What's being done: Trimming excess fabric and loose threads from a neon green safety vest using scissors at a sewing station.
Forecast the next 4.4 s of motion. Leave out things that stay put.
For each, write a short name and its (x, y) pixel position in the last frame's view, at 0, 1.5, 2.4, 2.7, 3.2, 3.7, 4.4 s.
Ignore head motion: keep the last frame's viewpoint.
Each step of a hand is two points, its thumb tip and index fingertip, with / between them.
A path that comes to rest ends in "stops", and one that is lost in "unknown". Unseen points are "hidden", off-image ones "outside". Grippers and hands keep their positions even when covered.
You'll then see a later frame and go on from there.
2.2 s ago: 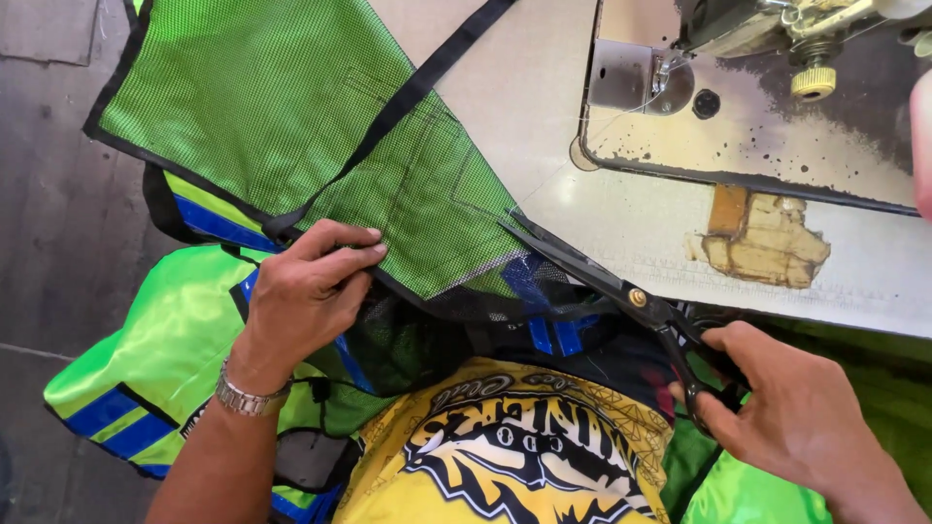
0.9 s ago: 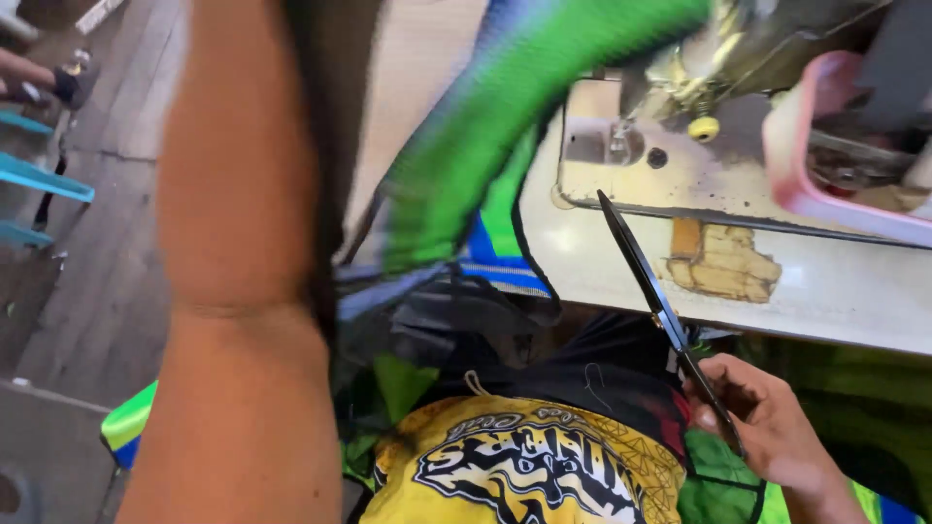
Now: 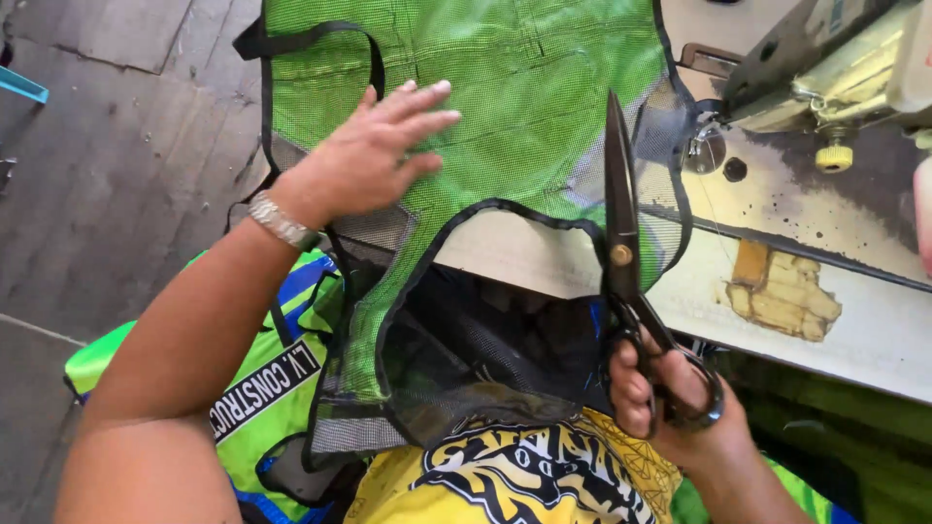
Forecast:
black tailor's scissors: (623, 262) (576, 289) (564, 302) (551, 307) (548, 311) (550, 311) (540, 312)
green mesh safety vest with black trim: (481, 124) (456, 118) (438, 110) stops
left hand: (444, 162)/(464, 115) (450, 195)/(452, 169) (474, 174)/(462, 185) (462, 167)/(447, 175) (457, 167)/(445, 172) (466, 177)/(461, 189) (347, 119)/(334, 128)
right hand: (670, 360)/(624, 361) (624, 366)/(590, 379) (630, 367)/(590, 384) (617, 371)/(577, 386) (614, 370)/(577, 392) (612, 371)/(577, 387) (600, 370)/(565, 388)

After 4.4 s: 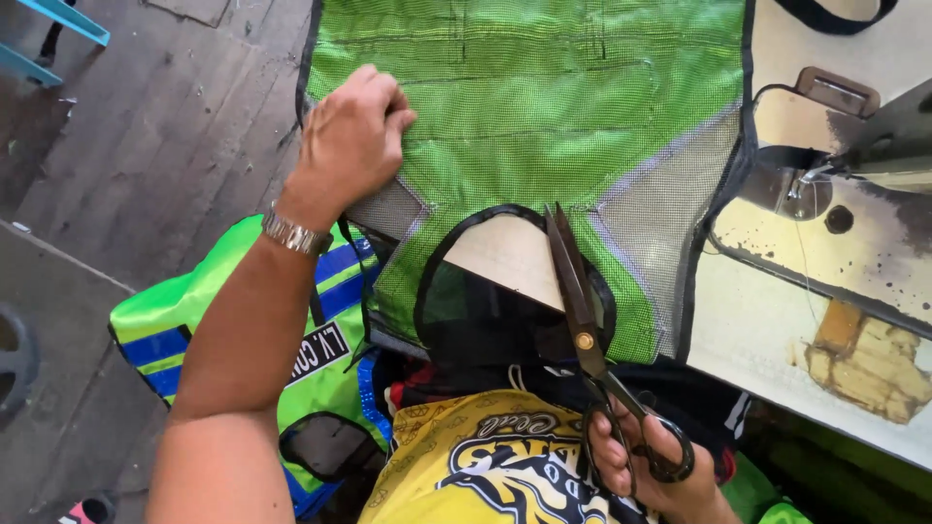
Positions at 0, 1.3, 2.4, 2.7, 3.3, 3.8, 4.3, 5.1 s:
black tailor's scissors: (585, 342) (585, 341) (560, 210) (484, 85) (483, 88) (490, 85) (514, 86) (518, 85)
left hand: (410, 115)/(396, 123) outside/(431, 5) outside outside outside outside outside outside
right hand: (646, 417)/(603, 427) (639, 412)/(599, 427) (632, 309)/(569, 320) (549, 143)/(504, 179) (545, 133)/(507, 175) (545, 129)/(515, 168) (550, 134)/(515, 158) (546, 135)/(521, 158)

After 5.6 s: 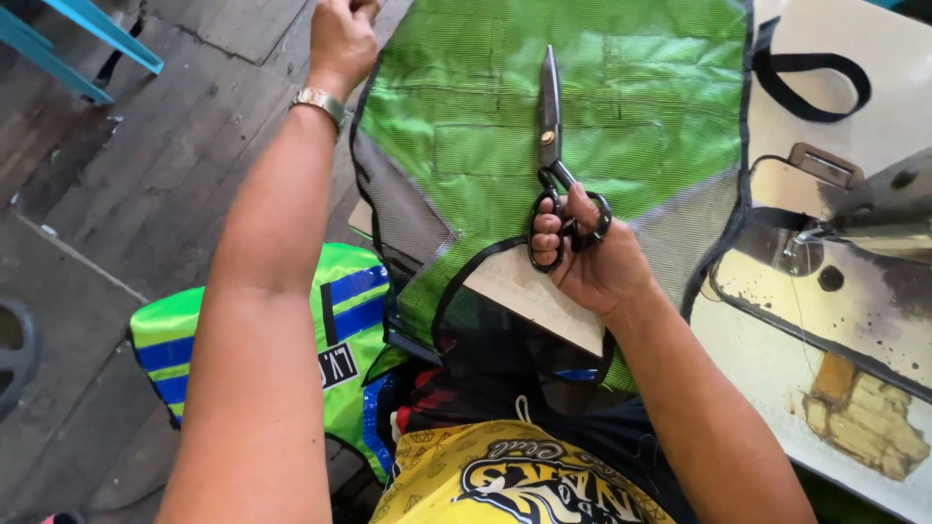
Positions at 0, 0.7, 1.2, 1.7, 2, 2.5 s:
black tailor's scissors: (549, 143) (541, 142) (541, 143) (533, 144) (494, 147) (459, 155)
left hand: (376, 1)/(378, 17) (398, 29)/(394, 27) outside outside outside/(399, 2) outside
right hand: (572, 188)/(547, 205) (564, 189)/(542, 207) (563, 191)/(543, 208) (562, 204)/(541, 224) (561, 216)/(518, 240) (523, 208)/(491, 241)

